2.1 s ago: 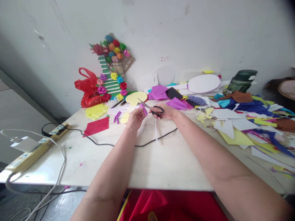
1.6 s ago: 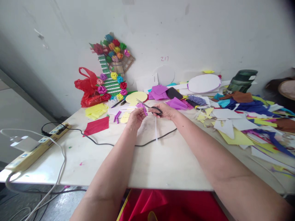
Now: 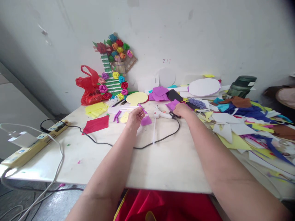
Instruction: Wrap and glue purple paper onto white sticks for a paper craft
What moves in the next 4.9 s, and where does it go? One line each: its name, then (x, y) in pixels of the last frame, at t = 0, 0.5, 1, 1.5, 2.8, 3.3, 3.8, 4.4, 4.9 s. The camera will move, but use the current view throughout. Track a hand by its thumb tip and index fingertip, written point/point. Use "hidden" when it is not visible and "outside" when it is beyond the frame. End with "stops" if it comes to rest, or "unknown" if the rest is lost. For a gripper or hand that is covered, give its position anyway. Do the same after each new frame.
right hand: (174, 111)/(174, 111) (149, 113)/(143, 110) (145, 111)/(145, 113) (146, 110)/(147, 113) (144, 111)/(146, 116) (145, 113)/(148, 117) (144, 112)/(146, 116) stops

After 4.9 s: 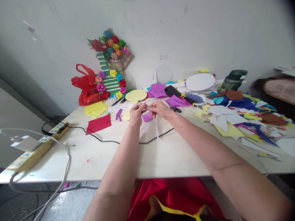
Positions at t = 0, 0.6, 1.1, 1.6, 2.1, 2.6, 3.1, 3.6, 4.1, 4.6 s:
small purple paper roll: (145, 106) (142, 106) (141, 111) (140, 112) (138, 110) (126, 106) (127, 110) (127, 113) (126, 114) (125, 116)
thin white stick: (147, 107) (145, 109) (141, 114) (141, 114) (143, 113) (147, 109) (148, 110) hidden hidden hidden
left hand: (145, 104)/(144, 106) (139, 102)/(144, 104) (139, 109)/(141, 109) (138, 109)/(140, 109) (143, 111)/(143, 114) (131, 108)/(130, 109) (127, 113)/(126, 114) (127, 115)/(125, 116) (127, 109)/(128, 111) (140, 109)/(143, 111)
right hand: (146, 108)/(149, 112) (144, 110)/(147, 113) (142, 114)/(145, 117) (143, 113)/(145, 118) (142, 113)/(144, 118) (152, 109)/(152, 113) (153, 111)/(153, 114) (147, 118)/(147, 116) (148, 119)/(147, 120) (147, 112)/(146, 113)

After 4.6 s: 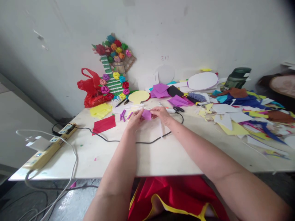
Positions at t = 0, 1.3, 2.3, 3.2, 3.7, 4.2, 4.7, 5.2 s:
purple paper piece: (147, 115) (140, 113) (136, 112) (146, 117) stops
left hand: (143, 110)/(146, 111) (138, 110)/(136, 113) (134, 109)/(132, 112) (146, 113)/(146, 115) (146, 114)/(146, 116) unknown

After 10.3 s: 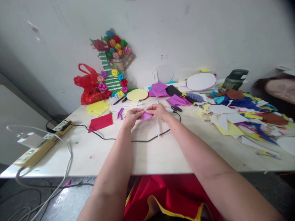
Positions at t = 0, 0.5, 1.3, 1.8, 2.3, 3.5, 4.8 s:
left hand: (145, 112)/(144, 112) (145, 113)/(144, 110) (145, 113)/(145, 111) (144, 113)/(144, 111) (145, 114)/(145, 111) (145, 113)/(144, 110) (149, 117)/(148, 112)

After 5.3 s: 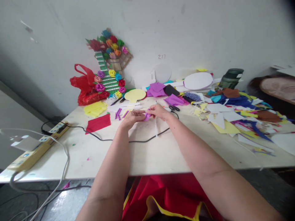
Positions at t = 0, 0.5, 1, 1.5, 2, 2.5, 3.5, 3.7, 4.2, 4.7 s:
purple paper piece: (147, 116) (147, 117) (145, 114) (146, 114) (147, 114) (143, 113) (140, 112) (141, 112) (145, 113) (145, 113)
white hot glue gun: (167, 109) (167, 109) (167, 109) (167, 109) (167, 109) (167, 109) (157, 105) (157, 99) (152, 100) (152, 100)
left hand: (146, 117)/(147, 113) (147, 118)/(146, 118) (146, 114)/(144, 116) (147, 114)/(145, 116) (148, 116)/(146, 117) (146, 113)/(144, 115) (142, 112)/(140, 113) (143, 112)/(141, 114) (145, 113)/(145, 114) (146, 112)/(146, 112)
right hand: (145, 113)/(148, 114) (146, 114)/(148, 116) (145, 108)/(147, 113) (144, 111)/(148, 113) (144, 112)/(148, 113) (154, 105)/(154, 108) (159, 108)/(161, 106) (154, 106)/(156, 105) (147, 109)/(149, 106) (147, 109)/(149, 106)

